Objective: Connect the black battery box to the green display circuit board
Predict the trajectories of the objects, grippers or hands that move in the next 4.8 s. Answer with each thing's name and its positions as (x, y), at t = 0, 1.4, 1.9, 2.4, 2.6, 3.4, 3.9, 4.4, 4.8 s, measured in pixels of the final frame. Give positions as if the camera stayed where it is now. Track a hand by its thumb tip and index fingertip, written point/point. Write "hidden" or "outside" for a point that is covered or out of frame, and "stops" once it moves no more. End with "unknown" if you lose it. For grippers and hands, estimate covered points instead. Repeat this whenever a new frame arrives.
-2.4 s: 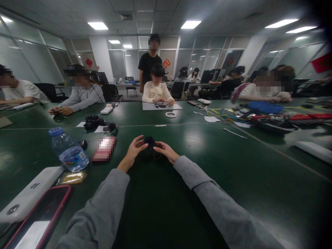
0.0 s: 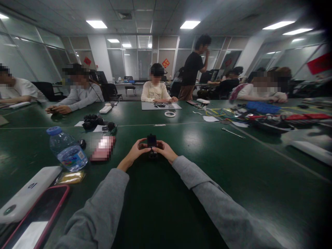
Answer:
black battery box: (152, 141) (150, 142) (159, 139) (150, 149) (151, 149) (150, 153) (150, 149) (150, 146) (152, 147)
green display circuit board: (153, 155) (153, 155) (151, 149) (150, 144) (152, 145) (151, 148) hidden hidden hidden
left hand: (149, 149)/(146, 139) (149, 146)/(145, 140) (141, 140)/(139, 137) (139, 139)/(138, 137) (139, 140)/(139, 137) (145, 143)/(146, 139) (145, 148)/(145, 140) (148, 151)/(142, 139) (145, 147)/(144, 147)
right hand: (153, 149)/(154, 142) (151, 150)/(153, 143) (157, 145)/(162, 135) (151, 153)/(150, 144) (151, 151)/(154, 139) (150, 153)/(152, 145) stops

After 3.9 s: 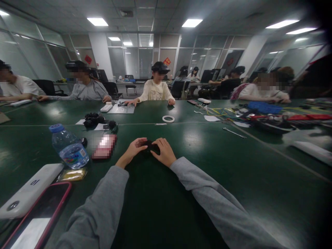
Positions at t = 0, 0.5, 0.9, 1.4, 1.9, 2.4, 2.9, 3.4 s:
black battery box: (151, 147) (151, 145) (154, 146) (165, 140) (172, 141) stops
left hand: (147, 146)/(147, 139) (150, 149)/(144, 138) (146, 146)/(145, 145) (145, 146)/(145, 147) (146, 144)/(144, 138) (146, 144)/(146, 140) (147, 148)/(146, 138) (143, 141)/(144, 137)
right hand: (153, 151)/(153, 144) (156, 147)/(154, 141) (155, 147)/(153, 142) (166, 140)/(165, 137) (157, 146)/(159, 139) (155, 151)/(151, 144) (152, 153)/(152, 140) (152, 153)/(152, 143)

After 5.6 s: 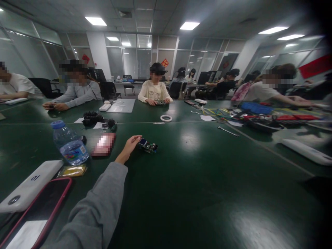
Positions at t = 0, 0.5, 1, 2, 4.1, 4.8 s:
green display circuit board: (148, 146) (148, 146) (147, 146) (152, 138) hidden hidden
left hand: (141, 138)/(142, 136) (141, 138)/(142, 136) (139, 138)/(141, 137) (146, 141)/(145, 134) (146, 142)/(147, 141) (145, 141)/(148, 142)

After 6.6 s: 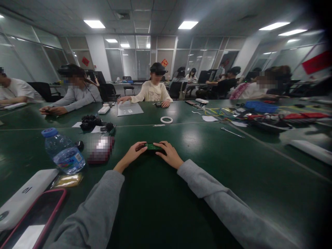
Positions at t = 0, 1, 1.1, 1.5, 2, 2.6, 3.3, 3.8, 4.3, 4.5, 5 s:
black battery box: (154, 150) (153, 150) (153, 151) (155, 151) (154, 154) (152, 152) (149, 149) (151, 144) stops
left hand: (146, 148)/(147, 143) (146, 149)/(146, 143) (146, 149)/(147, 143) (146, 149)/(147, 143) (147, 152)/(147, 145) (148, 154)/(147, 143) (147, 153)/(145, 142) (145, 148)/(143, 139) stops

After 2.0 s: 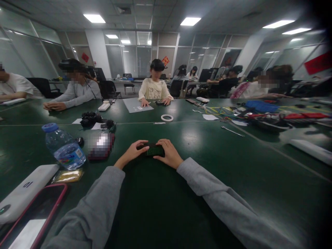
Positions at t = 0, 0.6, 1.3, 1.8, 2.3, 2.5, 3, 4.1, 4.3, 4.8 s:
black battery box: (155, 151) (153, 148) (150, 145) (151, 141) (152, 141) (151, 140) (152, 139) (162, 133) (162, 133) (161, 135)
left hand: (148, 148)/(148, 142) (148, 151)/(148, 140) (147, 150)/(146, 139) (146, 145)/(144, 136) (145, 145)/(143, 136) (145, 145)/(143, 135) (145, 146)/(143, 134) (142, 142)/(142, 135) stops

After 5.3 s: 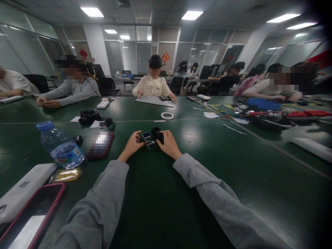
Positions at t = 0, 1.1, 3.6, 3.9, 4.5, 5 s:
left hand: (145, 143)/(141, 132) (141, 140)/(140, 138) (142, 140)/(141, 140) (142, 140)/(141, 140) (141, 141)/(139, 140) (141, 140)/(138, 140)

